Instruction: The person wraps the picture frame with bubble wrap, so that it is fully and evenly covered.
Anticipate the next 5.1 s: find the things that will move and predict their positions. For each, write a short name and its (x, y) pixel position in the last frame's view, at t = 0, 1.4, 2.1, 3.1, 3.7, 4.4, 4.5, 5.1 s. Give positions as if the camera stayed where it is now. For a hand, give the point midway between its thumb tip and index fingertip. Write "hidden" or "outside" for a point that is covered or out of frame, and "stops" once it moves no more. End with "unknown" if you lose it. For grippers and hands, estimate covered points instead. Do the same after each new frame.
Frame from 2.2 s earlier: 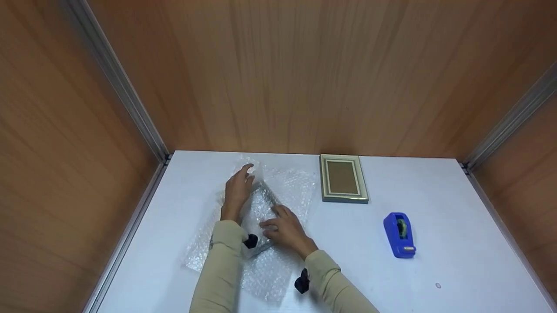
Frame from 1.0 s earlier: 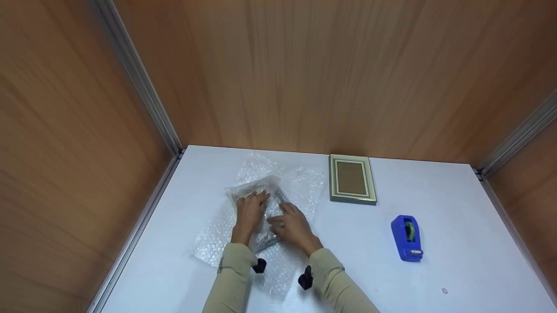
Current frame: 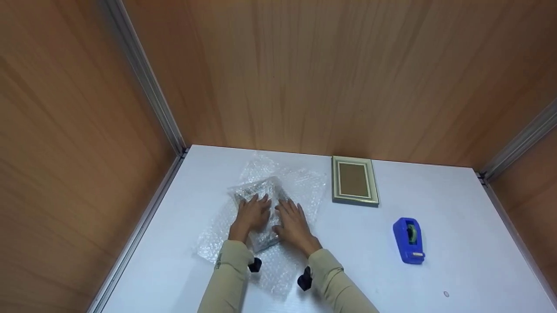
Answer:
left hand: (266, 206) (257, 216) stops
right hand: (271, 217) (267, 217) (266, 215) (264, 216) (266, 216) (310, 212) (319, 214) (368, 225)

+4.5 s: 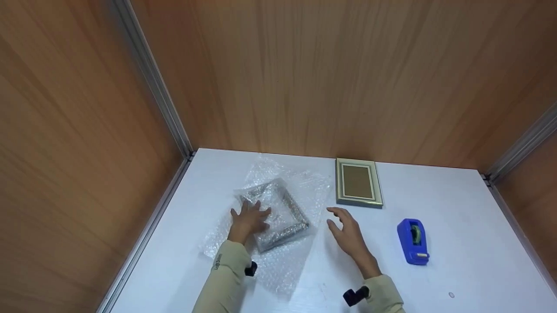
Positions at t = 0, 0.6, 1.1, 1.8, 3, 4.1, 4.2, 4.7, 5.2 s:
right hand: (323, 214) (371, 225) (407, 233) (416, 249) (417, 249) (421, 259) (421, 260) (421, 265) (421, 267)

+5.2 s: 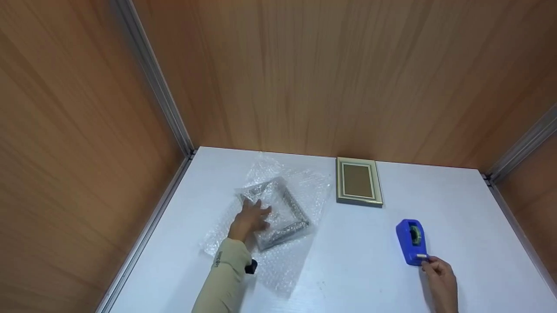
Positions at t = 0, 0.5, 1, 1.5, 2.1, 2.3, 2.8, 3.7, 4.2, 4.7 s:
piece of clear tape: (424, 260) (424, 260) (427, 260) (379, 229) (326, 215) (316, 211) (296, 211) (272, 210) stops
right hand: (420, 266) (421, 266) (426, 261) (376, 229) (322, 215) (312, 212) (296, 201) (274, 199) (276, 202) (276, 204)

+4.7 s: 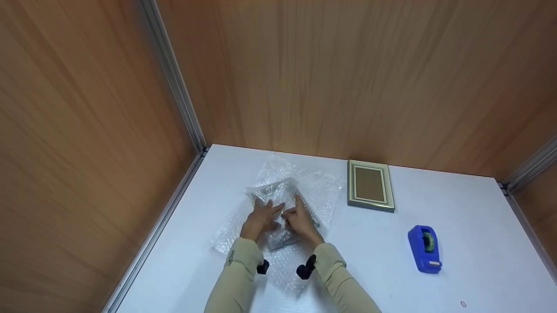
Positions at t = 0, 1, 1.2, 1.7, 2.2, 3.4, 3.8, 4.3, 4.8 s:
right hand: (287, 204) (288, 211) (286, 211) (282, 215) (282, 218) (281, 218) (282, 223) (283, 225) (292, 223)

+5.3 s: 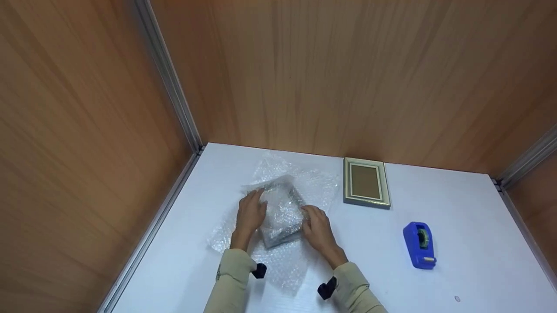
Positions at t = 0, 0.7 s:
left hand: (261, 195) (250, 212)

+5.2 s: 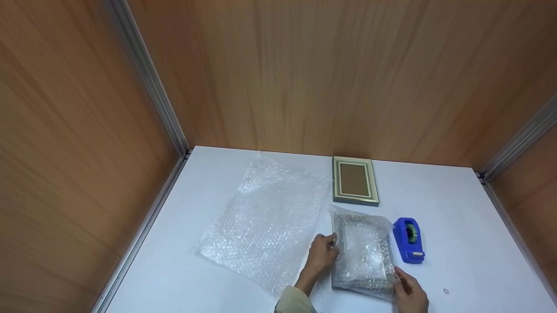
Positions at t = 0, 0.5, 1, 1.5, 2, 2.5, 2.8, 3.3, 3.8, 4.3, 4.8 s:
left hand: (333, 241) (333, 241) (333, 241) (329, 236) (324, 213) (325, 201) (332, 199) (335, 198) (336, 199) (332, 194) (331, 191)
right hand: (393, 274) (393, 273) (393, 273) (397, 262) (397, 222) (384, 202) (379, 196) stops

